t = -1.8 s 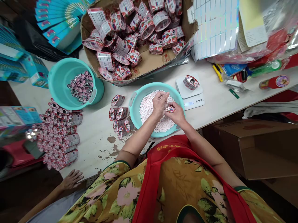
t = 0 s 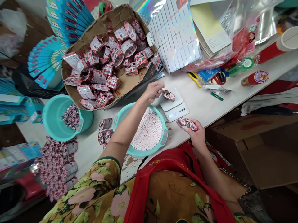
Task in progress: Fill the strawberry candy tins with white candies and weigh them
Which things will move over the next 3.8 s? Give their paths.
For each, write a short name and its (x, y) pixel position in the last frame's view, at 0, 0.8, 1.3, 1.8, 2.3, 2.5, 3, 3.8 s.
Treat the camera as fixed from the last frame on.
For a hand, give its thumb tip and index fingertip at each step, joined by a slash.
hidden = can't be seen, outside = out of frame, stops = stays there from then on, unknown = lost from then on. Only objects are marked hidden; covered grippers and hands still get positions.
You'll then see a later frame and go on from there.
strawberry candy tin: (168, 95) (167, 95) (75, 149) (66, 147) (66, 147) (66, 147) (66, 147) hidden
strawberry candy tin: (188, 125) (195, 120) (174, 97) (170, 99) stops
left hand: (166, 84)/(162, 88) (165, 98)/(165, 98) (83, 147)/(83, 149) unknown
right hand: (183, 126)/(187, 120) (190, 122)/(196, 117) (169, 102)/(174, 94) (177, 88)/(180, 85) (161, 107)/(161, 104) (178, 110)/(178, 107) (185, 113)/(185, 111) (185, 114)/(186, 112)

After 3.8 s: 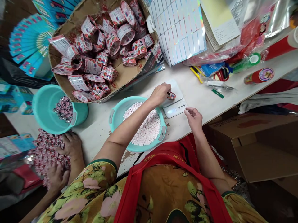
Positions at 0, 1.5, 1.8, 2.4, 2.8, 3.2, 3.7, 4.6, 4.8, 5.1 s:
strawberry candy tin: (171, 95) (171, 95) (149, 88) (96, 137) (95, 139) stops
strawberry candy tin: hidden hidden hidden (111, 71) (109, 68) (147, 95) (153, 123) (145, 121) stops
left hand: (166, 94)/(170, 93) (161, 92)/(161, 92) (147, 97)/(147, 99) (98, 135)/(98, 139) (145, 120)/(137, 118) (155, 112)/(155, 112) (132, 116)/(136, 117) (124, 106)/(130, 113) (123, 105)/(129, 111) (123, 106)/(129, 110)
right hand: (185, 110)/(186, 109) (188, 112)/(189, 111) (180, 94)/(182, 90) (108, 71)/(112, 67) (108, 70)/(113, 61) (143, 103)/(149, 89) (150, 129)/(149, 121) (142, 125)/(143, 120) (142, 123)/(142, 118) (142, 123)/(141, 118)

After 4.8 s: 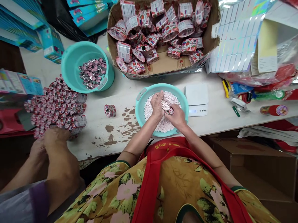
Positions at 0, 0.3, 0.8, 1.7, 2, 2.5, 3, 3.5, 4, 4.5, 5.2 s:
strawberry candy tin: (169, 111) (170, 110) (172, 109) (199, 91) stops
strawberry candy tin: hidden hidden hidden hidden (139, 41) (173, 117) (176, 115) (168, 114) (170, 112) (170, 110) (170, 110)
left hand: (162, 89)/(162, 97) (162, 89)/(162, 96) (165, 88)/(165, 97) (151, 63)/(150, 58) (147, 51)/(144, 43) (170, 104)/(170, 102) (164, 108)/(162, 110) (163, 98)/(162, 102) (168, 93)/(166, 100) (167, 89)/(166, 99) (154, 82)/(158, 94)
right hand: (166, 112)/(167, 107) (166, 112)/(167, 107) (168, 111)/(169, 106) (192, 94)/(198, 88) (195, 92)/(203, 86) (170, 121)/(173, 113) (171, 118)/(173, 111) (164, 117)/(165, 112) (167, 115)/(168, 110) (167, 113)/(168, 107) (165, 113)/(168, 106)

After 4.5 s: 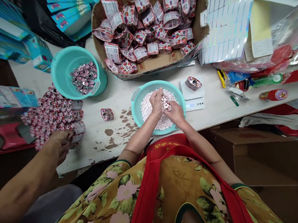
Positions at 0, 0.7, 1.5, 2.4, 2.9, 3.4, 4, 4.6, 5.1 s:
strawberry candy tin: (193, 83) (193, 83) (193, 83) (193, 83) (193, 83) (193, 83) (189, 82) (116, 110) (119, 112)
strawberry candy tin: (168, 107) (167, 107) (211, 114) (214, 113) (215, 114) (215, 114) (211, 100) (196, 89) (196, 89)
left hand: (161, 86)/(162, 96) (147, 81)/(153, 92) (191, 85)/(192, 83) (194, 69)/(186, 77) (193, 84)/(193, 84) (196, 88)/(195, 85) (187, 85)/(185, 84) (118, 112)/(115, 114) unknown
right hand: (165, 110)/(165, 104) (162, 111)/(164, 104) (205, 115)/(210, 110) (210, 112)/(215, 109) (211, 114)/(216, 111) (211, 113)/(216, 110) (205, 100)/(211, 97) (206, 95)/(210, 92) (211, 102)/(212, 101)

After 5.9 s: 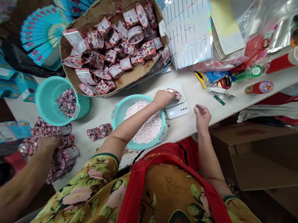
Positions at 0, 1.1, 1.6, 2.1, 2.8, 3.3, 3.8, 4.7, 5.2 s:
strawberry candy tin: (175, 95) (109, 129) stops
strawberry candy tin: hidden hidden (127, 75) (154, 116) (152, 114) (145, 119) (146, 119) (147, 115) (145, 113)
left hand: (172, 97)/(173, 95) (139, 119)/(136, 113) (159, 118)/(156, 113) (135, 113)/(137, 114) (131, 112)/(132, 114) (115, 110)/(123, 116) (123, 107)/(127, 112) (125, 98)/(130, 107) (118, 100)/(127, 106)

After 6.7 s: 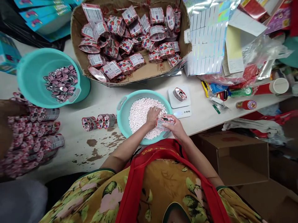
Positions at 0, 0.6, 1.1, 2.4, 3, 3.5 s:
strawberry candy tin: (165, 122) (154, 121) (154, 117) (157, 113) (158, 116) (152, 118)
left hand: (162, 114)/(161, 112) (142, 108)/(144, 110) (145, 100)/(145, 107) (145, 93)/(150, 104) (145, 103)/(144, 106) (180, 95)/(178, 93)
right hand: (162, 125)/(164, 117) (150, 124)/(150, 118) (150, 120)/(151, 114) (152, 117)/(153, 110) (154, 120)/(155, 112) (152, 122)/(151, 115)

